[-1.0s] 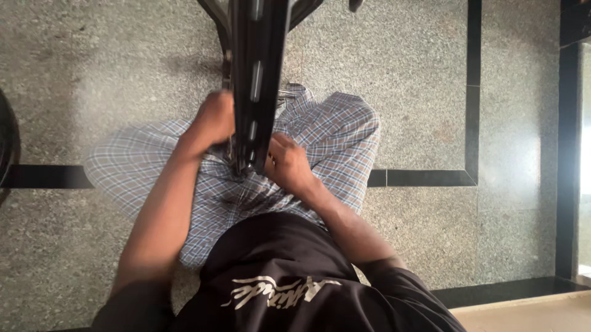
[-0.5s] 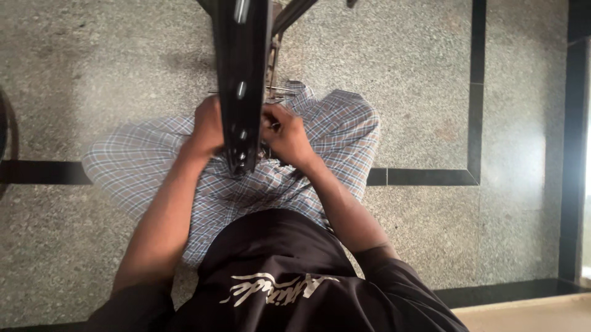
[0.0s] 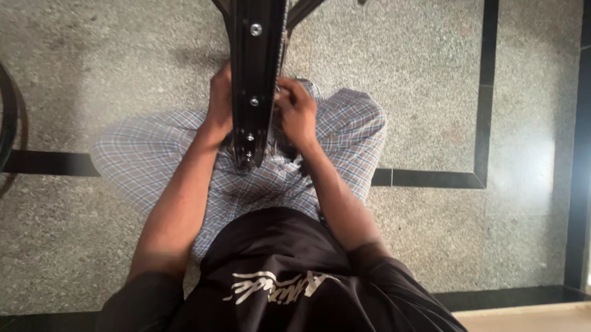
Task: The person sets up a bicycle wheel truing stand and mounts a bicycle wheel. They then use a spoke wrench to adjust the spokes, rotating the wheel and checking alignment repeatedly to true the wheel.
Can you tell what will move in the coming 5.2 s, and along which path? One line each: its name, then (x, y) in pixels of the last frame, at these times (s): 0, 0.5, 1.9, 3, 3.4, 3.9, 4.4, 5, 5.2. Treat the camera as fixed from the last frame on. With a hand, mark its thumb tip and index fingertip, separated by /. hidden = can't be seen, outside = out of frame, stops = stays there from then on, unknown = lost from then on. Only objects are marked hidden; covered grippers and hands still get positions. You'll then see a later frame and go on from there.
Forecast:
black spoked bicycle wheel rim: (256, 78) (247, 85) (258, 74) (253, 70) (255, 66) (270, 65) (277, 71) (269, 66) (262, 65)
small metal spoke wrench: (278, 90) hidden hidden hidden hidden hidden hidden hidden (307, 95)
left hand: (268, 89)/(254, 69) (244, 95)/(249, 92) (259, 113)/(255, 108) (248, 118)/(248, 115) (245, 126)/(252, 116) (249, 135)/(259, 119) (254, 104)/(249, 96) outside (217, 48)/(222, 56)
right hand: (275, 97)/(274, 83) (256, 95)/(253, 90) (253, 151)/(254, 142) (252, 159)/(253, 148) (246, 170)/(249, 157) (241, 173)/(242, 150) (262, 125)/(263, 115) (295, 82)/(295, 73) (304, 93)/(305, 82)

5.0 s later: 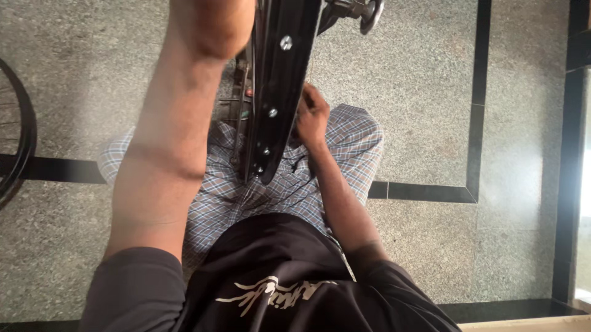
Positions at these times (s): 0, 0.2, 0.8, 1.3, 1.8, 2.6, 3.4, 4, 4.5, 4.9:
black spoked bicycle wheel rim: (278, 85) (272, 84) (264, 87) (257, 88) (270, 87) (268, 89) (267, 88) (266, 93) (272, 93) (259, 91)
small metal spoke wrench: hidden (310, 110) (300, 108) (294, 110) (295, 110) hidden hidden hidden hidden (281, 103)
left hand: outside (232, 68)/(235, 75) (243, 102)/(244, 107) (246, 102)/(244, 107) (247, 102)/(244, 105) (240, 135)/(239, 126) (250, 147)/(250, 140) (241, 187)/(233, 159) (256, 175)/(246, 177) (248, 158)/(252, 154)
right hand: (299, 97)/(299, 89) (306, 108)/(308, 97) (301, 109)/(302, 99) (296, 111)/(296, 101) (297, 111)/(295, 102) (279, 104)/(281, 99) (276, 102)/(279, 99) (276, 102)/(278, 99) (278, 102)/(281, 100) (278, 103)/(281, 94)

